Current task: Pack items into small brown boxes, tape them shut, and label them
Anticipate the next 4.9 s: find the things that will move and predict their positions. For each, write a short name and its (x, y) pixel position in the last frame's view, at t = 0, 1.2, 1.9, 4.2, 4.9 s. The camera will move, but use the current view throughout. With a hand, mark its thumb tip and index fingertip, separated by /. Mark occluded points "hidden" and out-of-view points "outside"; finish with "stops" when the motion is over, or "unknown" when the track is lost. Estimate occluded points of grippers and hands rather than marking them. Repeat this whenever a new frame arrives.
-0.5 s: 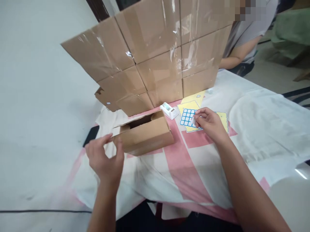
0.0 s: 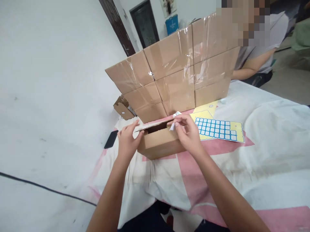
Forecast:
small brown cardboard box: (161, 140) (162, 138) (158, 140) (155, 142) (265, 197)
small blue-bordered label sticker: (173, 126) (190, 122) (193, 125) (178, 137) hidden
left hand: (142, 130)/(140, 123) (151, 152)/(149, 142) (151, 150)/(148, 142) (142, 154)/(139, 144) (156, 178)/(155, 170)
right hand: (177, 123)/(175, 119) (190, 121)/(190, 119) (189, 132)/(186, 128) (168, 160)/(172, 123) outside

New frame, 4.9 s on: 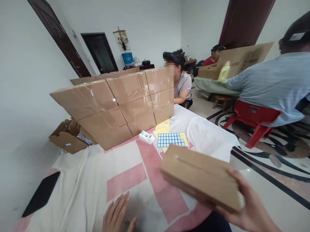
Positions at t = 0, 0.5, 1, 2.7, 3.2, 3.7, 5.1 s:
small brown cardboard box: (201, 176) (187, 107) (176, 101) (176, 101) (176, 101) (176, 101) hidden
small brown cardboard box: (67, 138) (67, 138) (67, 138) (58, 138) (97, 171) (139, 166) (129, 182)
white and green tube: hidden hidden hidden hidden hidden (102, 157) (131, 164)
right hand: (217, 207)/(229, 172) (186, 114)/(197, 105) (156, 117)/(159, 107) unknown

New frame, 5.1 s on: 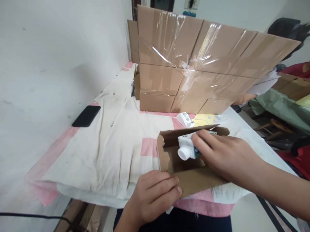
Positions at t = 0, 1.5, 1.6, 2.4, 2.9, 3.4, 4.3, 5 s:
small brown cardboard box: (194, 164) (209, 180) (210, 181) (213, 184) (196, 183) (198, 174) hidden hidden
white and green tube: (192, 144) (175, 169) (175, 169) hidden hidden hidden hidden hidden
left hand: (174, 192)/(179, 191) (166, 209)/(172, 208) (167, 209)/(173, 208) unknown
right hand: (207, 145)/(194, 141) (181, 178)/(176, 162) (181, 180)/(176, 162) (261, 195)/(232, 186) (229, 179)/(228, 165) (228, 169)/(218, 163) (193, 119)/(193, 121) (190, 118)/(191, 119)

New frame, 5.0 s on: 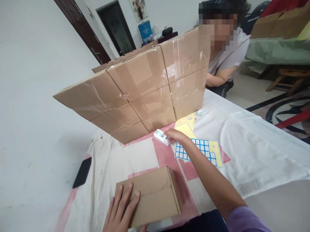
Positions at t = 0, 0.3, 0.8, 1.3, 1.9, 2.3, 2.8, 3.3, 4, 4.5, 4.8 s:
small brown cardboard box: hidden (150, 195) (149, 196) (149, 196) (148, 195) (149, 196) (132, 225) (130, 219) (138, 200) stops
piece of clear tape: hidden hidden hidden hidden (170, 140) (156, 163) outside outside (122, 200) (121, 202) (120, 202)
right hand: (163, 135)/(165, 136) (167, 137)/(168, 139) (168, 138)/(170, 141) (168, 140)/(171, 142) (166, 140)/(171, 140) (153, 166)/(156, 159) outside (146, 207)/(135, 192) (147, 196)/(139, 184) stops

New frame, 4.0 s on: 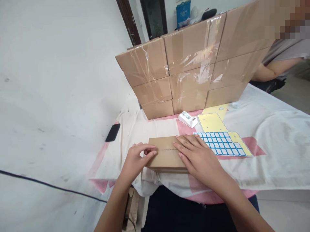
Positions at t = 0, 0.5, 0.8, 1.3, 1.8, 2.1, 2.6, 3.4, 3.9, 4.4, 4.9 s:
sheet of blue-bordered labels: (222, 144) (222, 144) (222, 144) (222, 144) (222, 144) (222, 144) (222, 144) (222, 144) (212, 144) (215, 144) (218, 134)
piece of clear tape: (157, 150) (156, 151) (156, 150) (157, 150) (161, 150) (165, 149) (168, 150) hidden hidden hidden hidden
left hand: (155, 151)/(156, 149) (153, 151)/(147, 139) (153, 152)/(153, 153) (156, 150)/(154, 154) (158, 150)/(158, 151) (158, 150)/(157, 143) (160, 146)/(157, 141) (159, 145)/(156, 140) (160, 145)/(157, 141) (158, 144)/(156, 140) (162, 147)/(157, 141)
right hand: (181, 152)/(173, 143) (181, 152)/(173, 144) (181, 152)/(174, 144) (181, 152)/(174, 144) (181, 153)/(174, 145) (181, 153)/(174, 145) (181, 154)/(174, 146) (217, 162)/(208, 150) (240, 148)/(254, 144) (254, 149)/(252, 142) (255, 149)/(251, 148)

